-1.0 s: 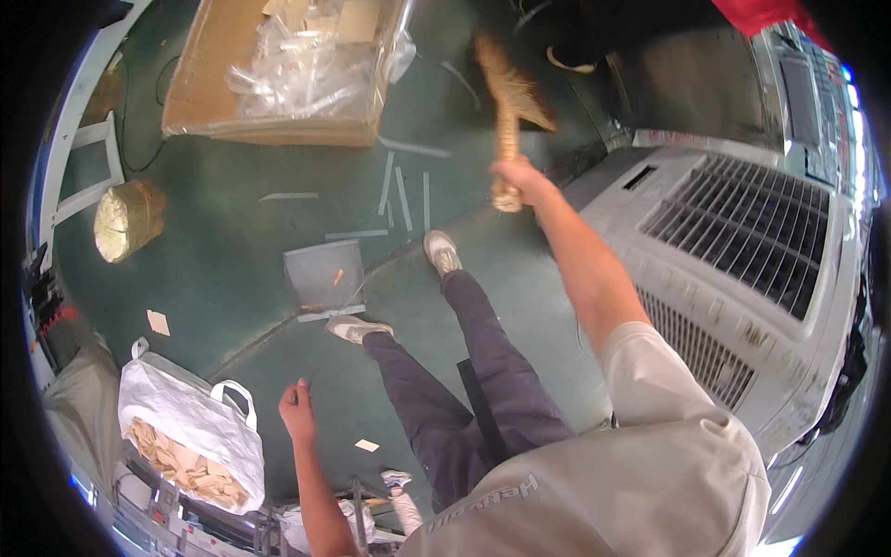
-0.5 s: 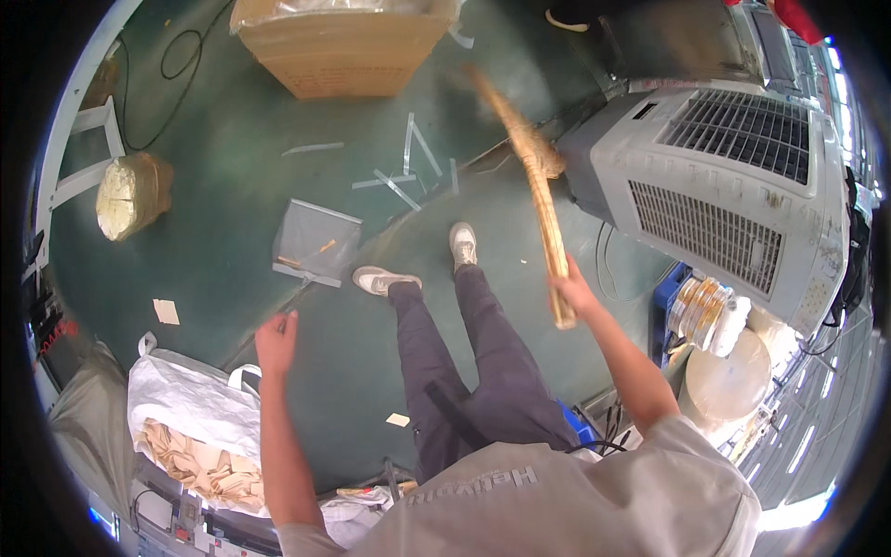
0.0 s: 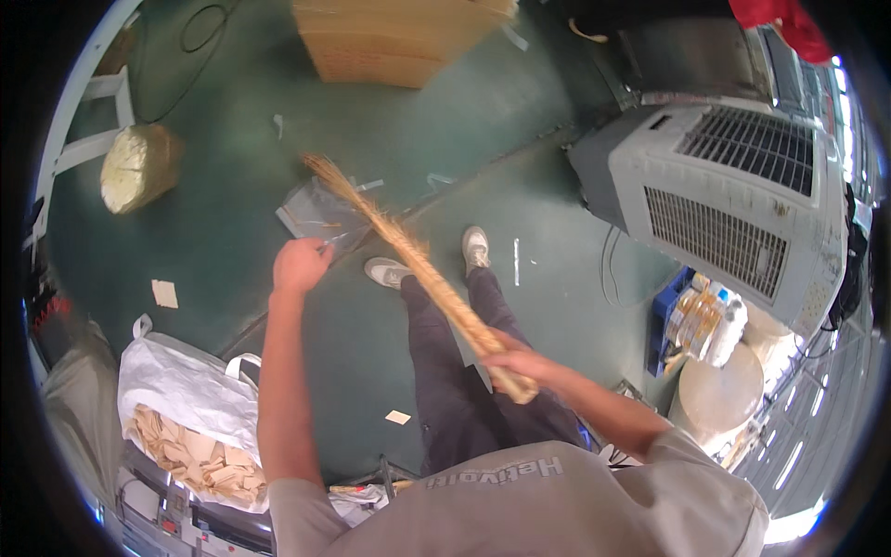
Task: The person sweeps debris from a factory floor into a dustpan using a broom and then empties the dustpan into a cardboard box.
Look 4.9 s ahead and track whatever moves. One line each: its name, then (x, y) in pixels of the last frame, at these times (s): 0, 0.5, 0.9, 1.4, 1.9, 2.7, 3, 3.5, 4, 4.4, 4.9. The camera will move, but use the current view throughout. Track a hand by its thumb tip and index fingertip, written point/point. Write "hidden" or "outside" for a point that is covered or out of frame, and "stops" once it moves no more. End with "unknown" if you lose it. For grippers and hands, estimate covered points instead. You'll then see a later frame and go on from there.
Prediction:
straw broom: (397, 244) (318, 168) (279, 262) (166, 306) (278, 268) (379, 284) (415, 204) (434, 325) (505, 309) (417, 392) (421, 430)
gray long-handled dustpan: (320, 217) (285, 259) (269, 352) (289, 352) (322, 344) (322, 343) (337, 340) (355, 341) (393, 368) (418, 426) (440, 449)
larger beige cardboard scrap: (164, 294) (164, 294) (164, 294) (167, 301) (329, 315) (357, 314) (366, 314) (380, 325) (394, 336) (427, 392) (448, 415)
small beige cardboard scrap: (397, 416) (397, 416) (397, 416) (397, 416) (397, 416) (397, 416) (397, 416) (397, 416) (397, 416) (397, 416) (413, 423)
clear plastic strip: (517, 262) (517, 262) (517, 262) (517, 262) (517, 262) (517, 262) (517, 262) (517, 262) (517, 262) (370, 376) (377, 440)
clear plastic strip: (368, 185) (326, 239) (326, 239) (326, 239) (326, 239) (326, 239) (326, 239) hidden hidden hidden hidden
left hand: (331, 248)/(321, 253) (307, 335)/(304, 342) (317, 387)/(322, 394) (343, 397)/(355, 401) (340, 361)/(352, 363) (335, 370)/(338, 374) (348, 369)/(348, 374) (353, 367)/(351, 371) (410, 421)/(411, 427) (452, 457)/(455, 458) (448, 461)/(452, 458)
right hand: (481, 363)/(479, 330) (382, 252)/(391, 205) (403, 317)/(393, 259) (204, 321)/(196, 292) (307, 197)/(282, 199) (490, 298)/(469, 262) (474, 270)/(474, 235) (524, 368)/(511, 335) (505, 344)/(508, 338) (450, 424)/(450, 405) (478, 429)/(458, 414)

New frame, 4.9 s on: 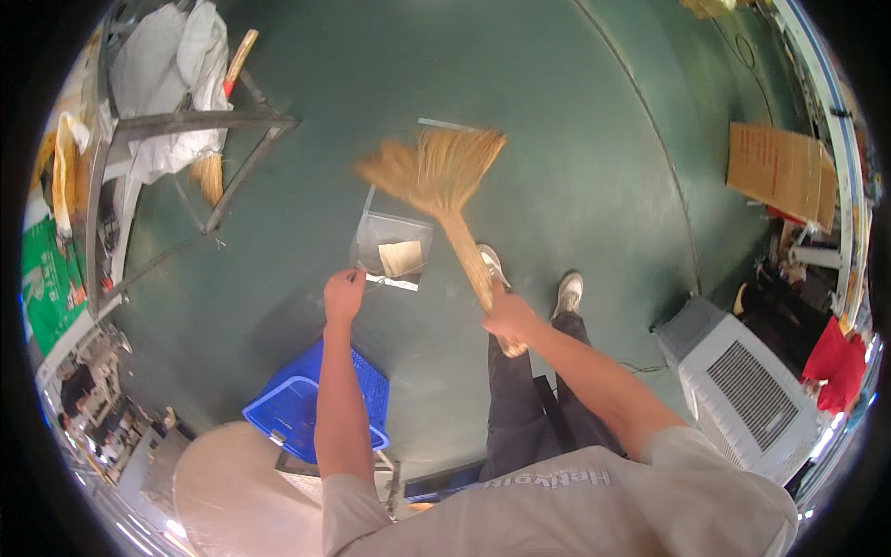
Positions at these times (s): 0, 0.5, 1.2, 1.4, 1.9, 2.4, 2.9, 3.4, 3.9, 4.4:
straw broom: (450, 213) (488, 225) (498, 269) (566, 279) (795, 339) (858, 316) (842, 315) (828, 332) (696, 437) (505, 525)
gray long-handled dustpan: (391, 251) (387, 249) (403, 235) (483, 227) (861, 304) hidden (853, 229) hidden (794, 411) (594, 538)
small beige cardboard scrap: (408, 181) (387, 228) hidden hidden hidden hidden hidden hidden hidden hidden
left hand: (363, 270)/(358, 277) (362, 283)/(355, 286) (400, 268)/(388, 273) (473, 273)/(450, 276) (857, 316)/(847, 315) (851, 274)/(852, 260) (810, 190)/(808, 183) (831, 233)/(833, 222) (817, 428)/(820, 421) (636, 529)/(638, 521)
right hand: (491, 321)/(501, 280) (580, 349)/(580, 300) (568, 367)/(567, 324) (612, 380)/(612, 339) (737, 439)/(748, 410) (819, 359)/(825, 354) (809, 363)/(818, 359) (784, 370)/(794, 374) (645, 453)/(636, 454) (546, 513)/(510, 498)

